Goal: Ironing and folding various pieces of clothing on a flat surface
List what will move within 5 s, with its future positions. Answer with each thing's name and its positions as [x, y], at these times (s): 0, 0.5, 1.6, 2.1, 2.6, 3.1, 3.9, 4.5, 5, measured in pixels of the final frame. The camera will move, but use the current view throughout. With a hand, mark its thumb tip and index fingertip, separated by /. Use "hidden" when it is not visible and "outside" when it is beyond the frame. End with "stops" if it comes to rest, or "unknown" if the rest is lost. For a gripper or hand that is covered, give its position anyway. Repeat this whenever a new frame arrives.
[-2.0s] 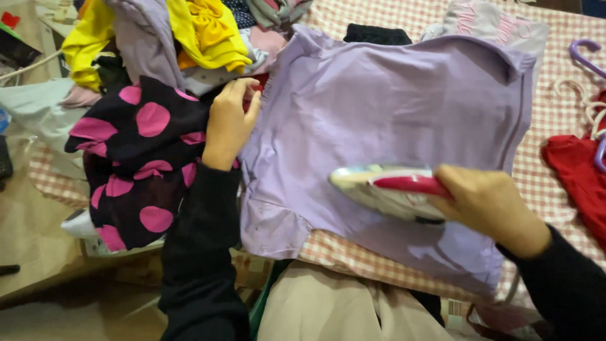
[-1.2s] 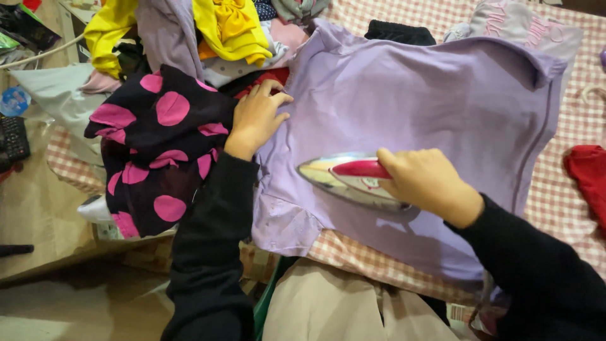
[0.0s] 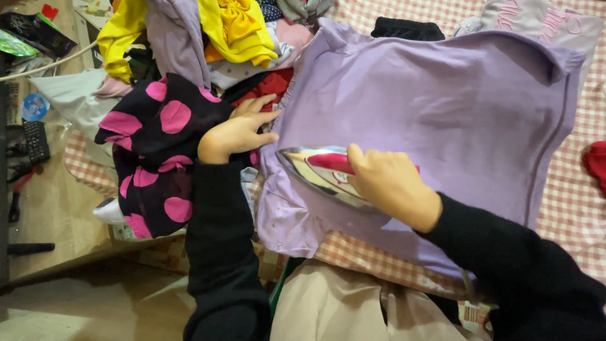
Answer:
red and white iron: [329, 172] [352, 193] [452, 171] [447, 223] [522, 194] [494, 247] outside outside outside
left hand: [273, 140]/[280, 112] [281, 150]/[285, 118] [277, 160]/[287, 118] stops
right hand: [351, 176]/[362, 162] [382, 191]/[388, 184] [471, 171]/[490, 167] [466, 234]/[482, 223] [539, 197]/[563, 193] [509, 267]/[524, 249] outside outside outside

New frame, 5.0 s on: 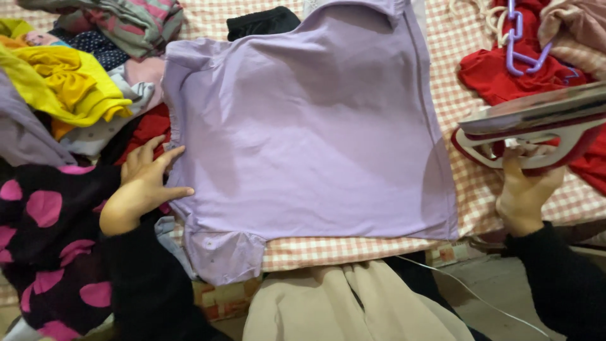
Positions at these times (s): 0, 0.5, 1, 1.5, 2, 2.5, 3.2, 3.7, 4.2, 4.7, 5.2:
red and white iron: [532, 130] [461, 134] stops
lavender T-shirt with bear print: [308, 142] [308, 142] [307, 134] [320, 161] [301, 161] [307, 161] [312, 162] [305, 163] [305, 170] stops
left hand: [190, 193]/[181, 149] [165, 243]/[195, 219] [168, 229]/[171, 220] [117, 249]/[134, 250] [159, 179]/[170, 163] [160, 188]/[175, 181] [182, 94]/[175, 77] [153, 144]/[155, 140] [172, 187]/[164, 149] [160, 210]/[160, 213] [213, 191]/[205, 158]
right hand: [511, 152]/[528, 151] [489, 179]/[471, 162] [442, 183]/[431, 178] [517, 182]/[506, 188] [419, 162]/[411, 141] [429, 154]/[413, 139] [383, 103]/[378, 88] [415, 121]/[408, 116] [414, 140]/[407, 136] [423, 141]/[408, 132] [377, 166]/[370, 122]

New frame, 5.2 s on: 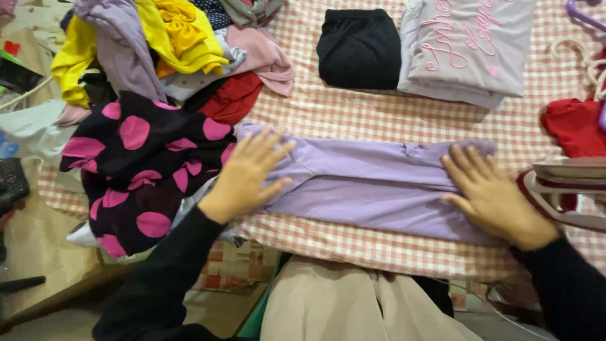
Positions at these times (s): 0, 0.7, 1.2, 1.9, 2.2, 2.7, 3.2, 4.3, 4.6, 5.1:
lavender T-shirt with bear print: [365, 185] [365, 185] [362, 185] [360, 186] [365, 189] [373, 190] [325, 179] [361, 164] [331, 163] [329, 165]
left hand: [284, 177]/[286, 145] [291, 175]/[293, 140] [298, 191]/[304, 152] [318, 214]/[321, 175] [313, 209]/[316, 171] [278, 190]/[272, 155] [278, 189]/[269, 152] [385, 215]/[376, 150] [300, 174]/[314, 166] [300, 181]/[289, 167]
right hand: [444, 197]/[450, 153] [472, 194]/[472, 183] [475, 211]/[472, 201] [479, 210]/[491, 199] [480, 212]/[496, 198] [477, 200]/[485, 184] [335, 216]/[321, 188] [420, 142]/[412, 128] [351, 158]/[341, 120] [341, 142]/[356, 125]

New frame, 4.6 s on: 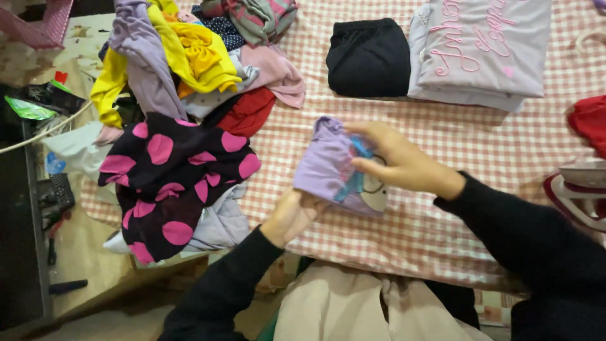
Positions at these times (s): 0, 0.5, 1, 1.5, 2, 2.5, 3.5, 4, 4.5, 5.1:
lavender T-shirt with bear print: [339, 169] [338, 171] [350, 137] [380, 53] [371, 37] stops
yellow pants: [197, 55] [197, 55] [197, 55] [197, 55] [197, 55] [197, 55] [296, 106] [354, 134] [410, 155] [407, 161]
plain lavender garment: [147, 62] [147, 62] [147, 62] [147, 62] [147, 62] [147, 62] [147, 62] [268, 97] [173, 76] [164, 66]
left hand: [309, 179]/[324, 171] [309, 186]/[300, 173] [307, 132]/[316, 125] [353, 31]/[344, 5] [401, 75]/[404, 37] [355, 48]/[355, 37] [338, 163]/[367, 145] [260, 111]/[257, 71] [138, 46]/[112, 5] [305, 99]/[292, 77]
right hand: [356, 162]/[346, 126] [350, 147]/[365, 130] [370, 122]/[372, 117] [408, 57]/[423, 43] [368, 42]/[371, 24] [393, 20]/[383, 4] [363, 88]/[344, 85] [466, 118]/[454, 103] [540, 200]/[526, 177] [521, 216]/[520, 184]

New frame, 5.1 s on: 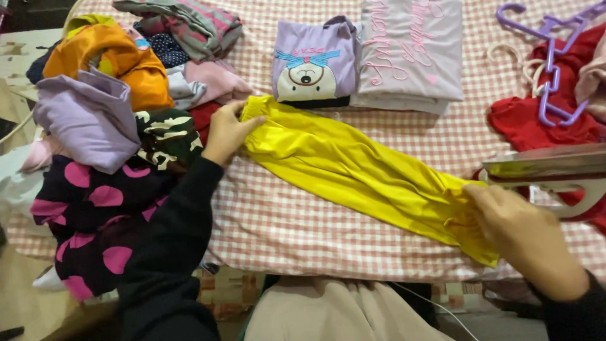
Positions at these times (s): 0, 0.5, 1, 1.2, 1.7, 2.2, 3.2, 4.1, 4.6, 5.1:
yellow pants: [365, 175] [353, 148] [339, 159] [325, 157] [273, 252] [304, 160] [304, 160] [309, 201] [316, 201] [335, 214]
left hand: [262, 120]/[247, 99] [162, 92]/[137, 60] [128, 98]/[119, 69] [122, 115]/[118, 80] [147, 232]/[168, 206] [221, 168]/[217, 129] [252, 199]/[248, 163] [212, 130]/[213, 117] [273, 202]/[267, 191] [293, 207]/[292, 196]

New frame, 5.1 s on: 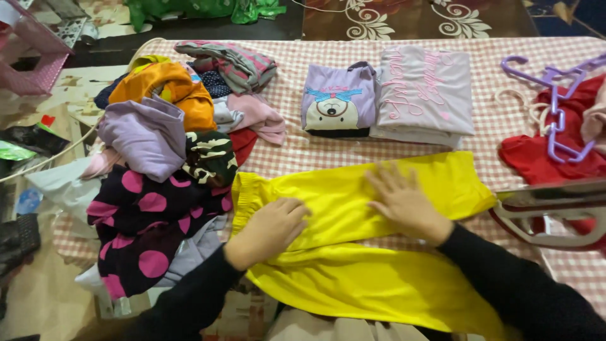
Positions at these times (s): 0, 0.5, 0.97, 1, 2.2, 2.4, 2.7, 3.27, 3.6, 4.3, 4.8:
red and white iron: [551, 215] [551, 215] [551, 215] [551, 215] [395, 203] [383, 207] [402, 188] [406, 192] [381, 201] [404, 197] [363, 217]
left hand: [306, 234]/[306, 224] [320, 232]/[313, 189] [327, 257]/[334, 219] [326, 256]/[335, 220] [319, 239]/[303, 198] [320, 244]/[299, 195] [322, 243]/[300, 193] [326, 248]/[302, 194] [325, 249]/[299, 193] [320, 252]/[291, 194] [257, 216]/[224, 200]
right hand: [371, 204]/[370, 173] [392, 196]/[398, 164] [452, 221]/[454, 194] [474, 226]/[473, 206] [422, 210]/[420, 187] [408, 202]/[404, 191] [424, 181]/[426, 171] [431, 186]/[429, 174] [403, 198]/[406, 188] [427, 190]/[432, 181] [386, 212]/[390, 200]

